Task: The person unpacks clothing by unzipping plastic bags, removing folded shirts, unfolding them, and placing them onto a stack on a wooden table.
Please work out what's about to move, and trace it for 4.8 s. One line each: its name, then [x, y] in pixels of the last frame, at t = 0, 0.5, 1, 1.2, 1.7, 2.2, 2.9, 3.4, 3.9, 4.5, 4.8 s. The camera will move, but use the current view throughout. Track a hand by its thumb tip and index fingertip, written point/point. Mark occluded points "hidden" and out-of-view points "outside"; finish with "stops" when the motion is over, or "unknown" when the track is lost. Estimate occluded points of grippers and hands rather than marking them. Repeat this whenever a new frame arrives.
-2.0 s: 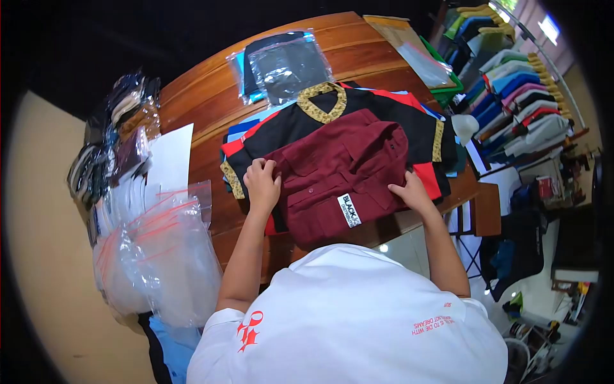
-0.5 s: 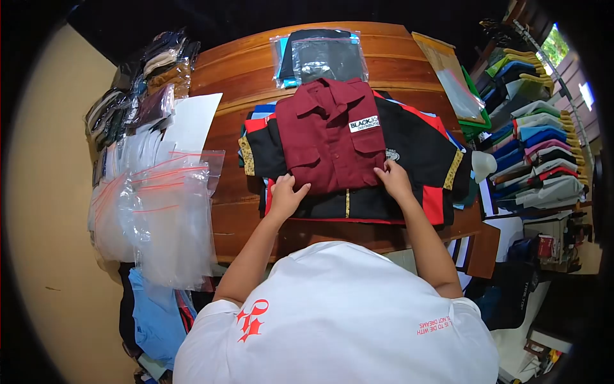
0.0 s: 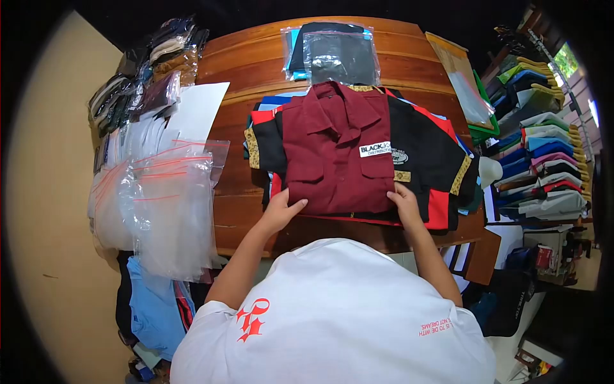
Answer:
maroon button-up shirt: [338, 154] [337, 161] [338, 173] [338, 175] [340, 173] [336, 181] [341, 176] [344, 190] [349, 193] [343, 187] [342, 187]
left hand: [307, 201]/[306, 190] [312, 209]/[313, 198] [327, 225]/[329, 204] [333, 226]/[334, 207] [318, 217]/[318, 194] [314, 215]/[323, 193] [334, 217]/[326, 188] [311, 214]/[323, 198] [288, 216]/[298, 179] [228, 191]/[209, 154] [213, 187]/[193, 153]
right hand: [389, 192]/[383, 184] [371, 210]/[373, 202] [365, 216]/[355, 208] [360, 229]/[352, 220] [384, 214]/[373, 187] [363, 248]/[353, 220] [383, 188]/[368, 174] [384, 214]/[374, 181] [424, 205]/[406, 175] [466, 184]/[457, 158] [486, 177]/[485, 168]

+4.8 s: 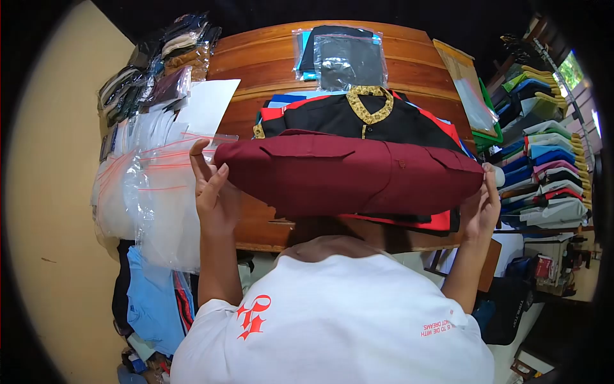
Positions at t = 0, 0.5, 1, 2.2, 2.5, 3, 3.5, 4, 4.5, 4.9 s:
maroon button-up shirt: [349, 175] [351, 178] [352, 181] [364, 60] [366, 90] [362, 141] [362, 156] stops
left hand: [225, 170]/[207, 136] [216, 165]/[190, 140] [200, 168]/[171, 147] [179, 24]/[149, 26] [215, 124]/[186, 112] [280, 175]/[277, 173] [274, 189]/[270, 189] [280, 194]/[274, 183] [335, 188]/[338, 168] [357, 186]/[360, 162]
right hand: [487, 175]/[486, 166] [499, 176]/[505, 168] [520, 183]/[527, 177] [550, 79]/[555, 80] [510, 145]/[517, 147] [451, 184]/[454, 182] [453, 205]/[452, 209] [451, 205]/[456, 204] [441, 150]/[451, 142] [420, 161]/[431, 144]

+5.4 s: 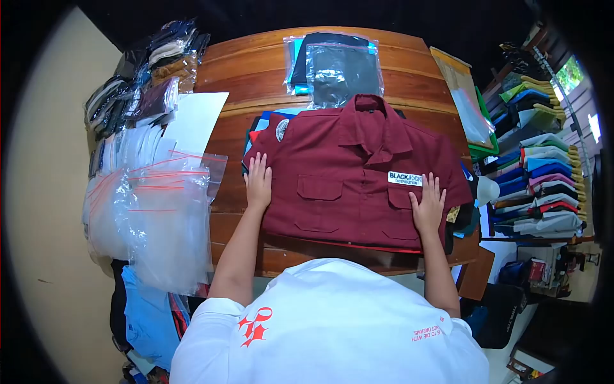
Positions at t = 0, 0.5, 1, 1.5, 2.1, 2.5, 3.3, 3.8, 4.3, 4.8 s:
clear zip bag with red seal: [344, 73] [344, 73] [344, 73] [341, 74] [355, 58] [379, 56] [352, 185] [353, 185] [316, 185] [314, 185]
folded dark gray shirt: [344, 76] [344, 76] [344, 76] [342, 76] [356, 60] [379, 59] [354, 190] [354, 190] [313, 188] [310, 188]
left hand: [271, 169]/[264, 155] [265, 173]/[263, 156] [266, 172]/[263, 156] [266, 172]/[263, 155] [265, 171]/[262, 157] [265, 173]/[262, 157] [274, 201]/[272, 202] [311, 233]/[310, 224] [289, 175]/[283, 158] [324, 220]/[326, 200]
right hand: [413, 194]/[426, 176] [344, 136]/[349, 112] [328, 104]/[331, 89] [325, 112]/[327, 100] [367, 50]/[364, 47] [369, 26]/[361, 24] [343, 247]/[344, 235] [388, 211]/[398, 201] [384, 212]/[392, 206] [383, 217]/[383, 222]

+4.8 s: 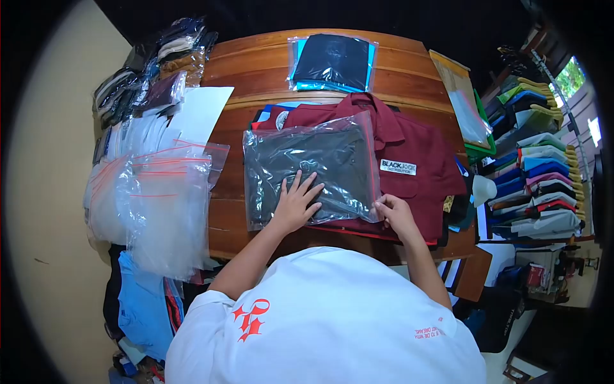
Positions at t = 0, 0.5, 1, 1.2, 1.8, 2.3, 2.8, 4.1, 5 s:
clear zip bag with red seal: [311, 173] [309, 185] stops
folded dark gray shirt: [307, 175] [306, 185] stops
left hand: [319, 205]/[321, 186] [352, 221]/[347, 223] [352, 227]/[347, 227] [353, 244]/[349, 231] [345, 240]/[339, 239] [345, 245]/[338, 244] stops
right hand: [377, 203]/[377, 208] [349, 226]/[353, 230] [347, 239]/[351, 236] [350, 235]/[352, 233] [350, 229]/[350, 231] [354, 222]/[355, 226] [360, 210]/[360, 215] [366, 195]/[368, 202] [371, 181]/[373, 189]

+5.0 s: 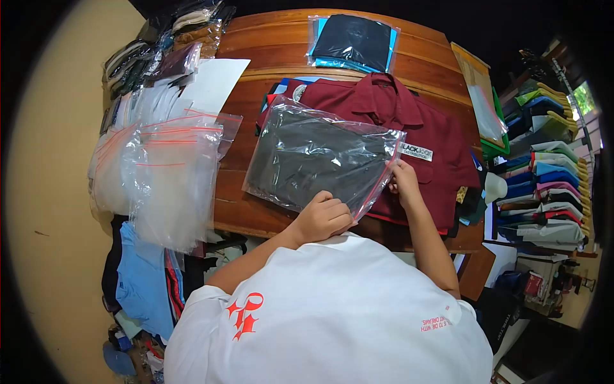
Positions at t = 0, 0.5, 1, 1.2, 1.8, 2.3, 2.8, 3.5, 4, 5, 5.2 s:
clear zip bag with red seal: [323, 159] [323, 159] [323, 159] [322, 158] [323, 158] [322, 159] [351, 154] [355, 151] [355, 152] [351, 153] [349, 153]
folded dark gray shirt: [319, 159] [320, 159] [319, 160] [319, 159] [319, 158] [319, 160] [347, 155] [350, 154] [348, 155] [365, 156] [371, 158]
left hand: [353, 224]/[346, 223] [354, 224]/[344, 223] [353, 223]/[344, 223] [353, 223]/[347, 222] [353, 222]/[342, 223] [350, 223]/[339, 223] [340, 203]/[341, 196] [290, 164]/[281, 156] [282, 160]/[279, 156] [276, 157]/[275, 159] [274, 155]/[273, 157]
right hand: [388, 162]/[389, 169] [390, 154]/[389, 161] [393, 147]/[392, 153] [394, 145]/[393, 151] [397, 139]/[395, 144] [400, 132]/[400, 139] [421, 114]/[429, 121] [420, 159]/[420, 156] [403, 169]/[404, 166] [420, 167]/[418, 167] [425, 167]/[423, 166]

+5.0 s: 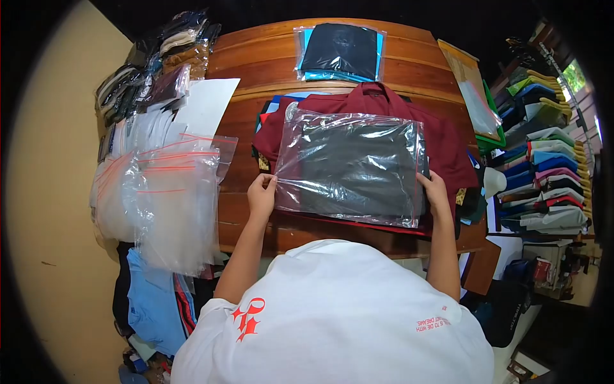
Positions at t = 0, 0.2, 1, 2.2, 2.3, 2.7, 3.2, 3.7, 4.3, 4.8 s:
clear zip bag with red seal: [348, 167] [346, 167] [333, 165] [294, 135] [291, 137] [263, 133] [168, 206] [174, 215] stops
folded dark gray shirt: [363, 168] [368, 169] [376, 172] [378, 170] [378, 170] [378, 170] [378, 170] [378, 170] [378, 167] [368, 169]
left hand: [275, 178]/[274, 180] [273, 176]/[272, 178] [254, 165]/[254, 167] [211, 106]/[209, 108] [209, 102]/[207, 104] [183, 99]/[182, 100] [117, 229]/[119, 230] [164, 255]/[153, 259] [333, 165]/[319, 155] [333, 217]/[333, 207]
right hand: [417, 174]/[415, 174] [423, 174]/[421, 172] [428, 176]/[425, 174] [427, 176]/[426, 174] [427, 176]/[426, 174] [428, 175]/[425, 174] [428, 175]/[426, 172] [428, 175]/[426, 172] [422, 196]/[426, 190] [413, 124]/[415, 117]

